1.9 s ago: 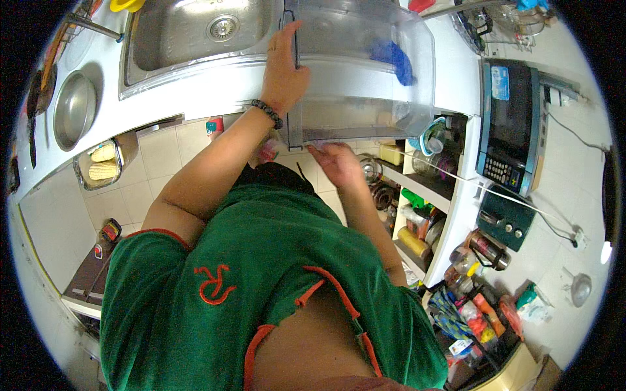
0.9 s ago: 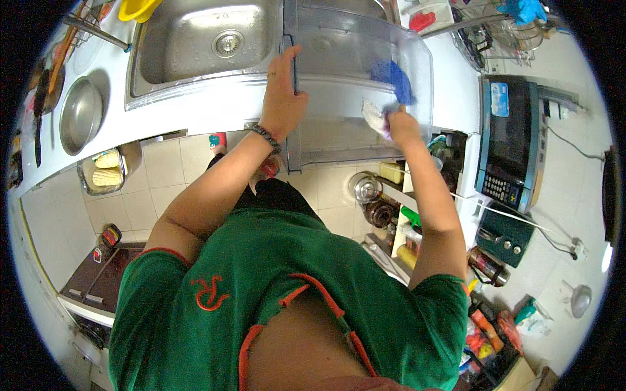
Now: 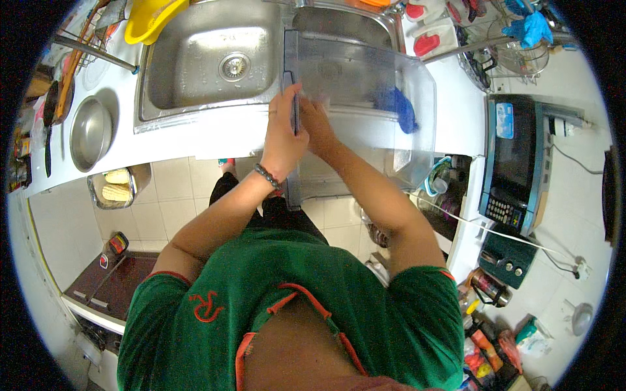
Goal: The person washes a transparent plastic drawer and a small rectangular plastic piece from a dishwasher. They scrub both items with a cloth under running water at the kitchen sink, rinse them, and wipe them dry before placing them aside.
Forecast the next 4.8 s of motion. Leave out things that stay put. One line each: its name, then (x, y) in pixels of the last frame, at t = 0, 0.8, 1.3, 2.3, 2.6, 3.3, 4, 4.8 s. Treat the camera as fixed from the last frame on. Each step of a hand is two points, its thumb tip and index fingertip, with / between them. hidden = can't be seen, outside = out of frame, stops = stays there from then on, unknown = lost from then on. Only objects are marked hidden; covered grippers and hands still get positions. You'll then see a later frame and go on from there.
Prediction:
transparent plastic drawer: (358, 117) (367, 126) (358, 118) (372, 110) (386, 82) (233, 124) (574, 182) hidden
purple and white cloth: (395, 90) (407, 74) (387, 67) (452, 151) (464, 155) (460, 172) hidden hidden
left hand: (297, 130)/(301, 89) (299, 131)/(307, 88) (301, 130)/(309, 89) (297, 94)/(284, 88) (252, 49)/(242, 46) (42, 166)/(66, 169) (122, 189)/(152, 218) (135, 181)/(155, 213)
right hand: (302, 117)/(297, 99) (375, 63)/(376, 63) (379, 64)/(378, 61) (443, 145)/(450, 146) (461, 149)/(468, 154) (497, 172)/(499, 135) unknown

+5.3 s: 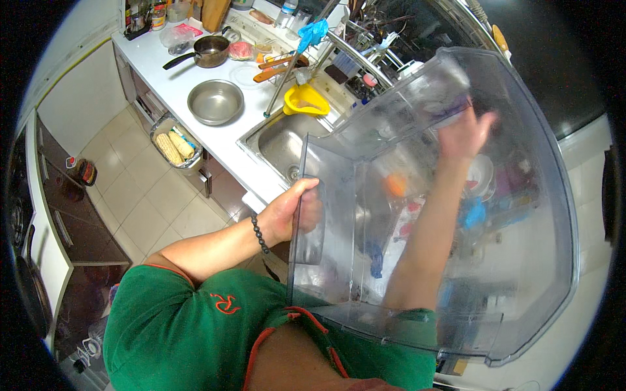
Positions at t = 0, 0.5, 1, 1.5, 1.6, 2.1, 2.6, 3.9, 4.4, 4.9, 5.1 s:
transparent plastic drawer: (435, 215) (444, 208) (434, 212) (422, 213) (422, 217) (410, 189) (404, 176) (429, 232) (321, 190) (227, 219) (178, 228)
purple and white cloth: (445, 93) (446, 76) (467, 92) (465, 107) (465, 110) (506, 167) (472, 207) (330, 178) (332, 242) (248, 244) (249, 266)
left hand: (315, 180)/(302, 199) (316, 172)/(302, 190) (317, 172)/(299, 189) (314, 187)/(296, 195) (315, 189)/(298, 197) (299, 179)/(283, 192) (297, 165)/(282, 177) (304, 206)/(290, 217) (213, 195)/(202, 205) (144, 219)/(132, 230) (117, 231)/(110, 240)
right hand: (480, 111)/(444, 87) (464, 90)/(421, 76) (502, 116)/(478, 87) (508, 98)/(493, 83) (513, 103)/(496, 86) (527, 200)/(528, 165) (501, 250)/(501, 219) (371, 161)/(332, 170) (400, 259)/(361, 249) (300, 223)/(265, 210) (272, 248)/(260, 239)

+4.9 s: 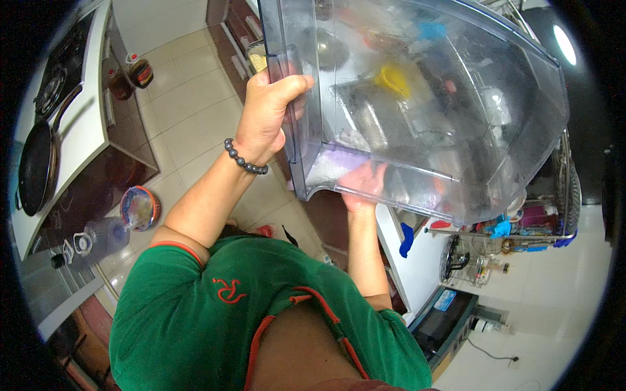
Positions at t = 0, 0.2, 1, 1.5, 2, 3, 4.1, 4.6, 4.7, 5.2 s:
transparent plastic drawer: (411, 106) (386, 90) (397, 143) (402, 160) (421, 174) (404, 151) (360, 136) (356, 141) (356, 146) (332, 163)
purple and white cloth: (335, 164) (328, 184) (301, 138) (324, 209) (291, 187) (376, 151) (383, 153) (395, 147) (388, 161) (362, 175)
left hand: (311, 79)/(289, 83) (281, 74)/(263, 79) (303, 146)/(293, 139) (304, 166)/(294, 153) (333, 180)/(321, 169) (313, 160)/(304, 162) (261, 163)/(253, 161) (246, 158)/(239, 160) (244, 155)/(238, 157) (239, 167)/(233, 167)
right hand: (391, 159)/(362, 139) (361, 172)/(348, 163) (302, 155)/(296, 146) (331, 232)/(329, 230) (326, 171)/(298, 172) (400, 163)/(379, 143) (430, 154)/(409, 139) (440, 151)/(404, 134) (430, 147)/(390, 138) (420, 153)/(388, 149)

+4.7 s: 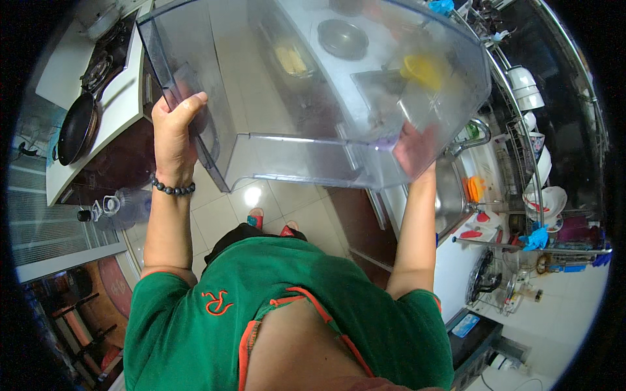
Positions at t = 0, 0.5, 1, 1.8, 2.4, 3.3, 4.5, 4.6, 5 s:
transparent plastic drawer: (315, 90) (299, 114) (293, 127) (283, 115) (289, 117) (316, 122) (286, 126) (269, 127) (190, 178)
purple and white cloth: (393, 137) (364, 152) (405, 84) (291, 59) (363, 92) (330, 67) (265, 185) (293, 154) (237, 209)
left hand: (199, 92)/(195, 94) (205, 109)/(202, 110) (224, 119)/(218, 118) (241, 156)/(226, 157) (240, 142)/(229, 145) (267, 103)/(262, 118) (275, 130)/(254, 149) (267, 138)/(245, 157) (179, 179)/(175, 204)
right hand: (440, 120)/(395, 111) (430, 128)/(393, 124) (461, 105)/(415, 95) (307, 91)/(304, 73) (358, 101)/(352, 96) (331, 63)/(328, 57) (273, 171)/(263, 169) (298, 139)/(292, 137) (245, 195)/(236, 195)

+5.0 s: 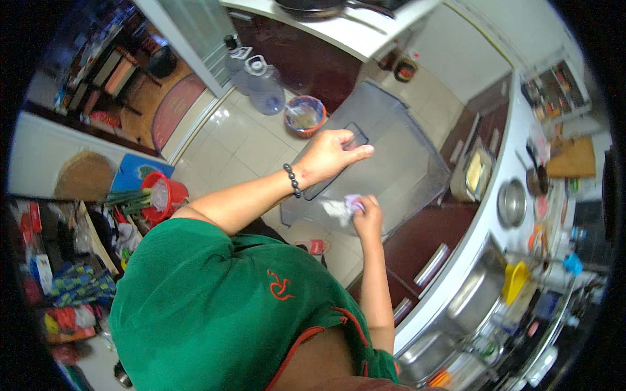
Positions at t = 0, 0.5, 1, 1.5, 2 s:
transparent plastic drawer: (372, 161) (183, 125) (130, 110) (121, 94) (117, 71)
purple and white cloth: (343, 207) (278, 154) (233, 93) hidden hidden
left hand: (365, 151)/(337, 155) (196, 106)/(196, 110) (126, 100)/(130, 102) (107, 88)/(109, 88) (107, 58)/(110, 58)
right hand: (360, 209)/(356, 200) (280, 142)/(285, 144) (229, 86)/(233, 87) (153, 77)/(159, 86) (148, 69)/(149, 74)

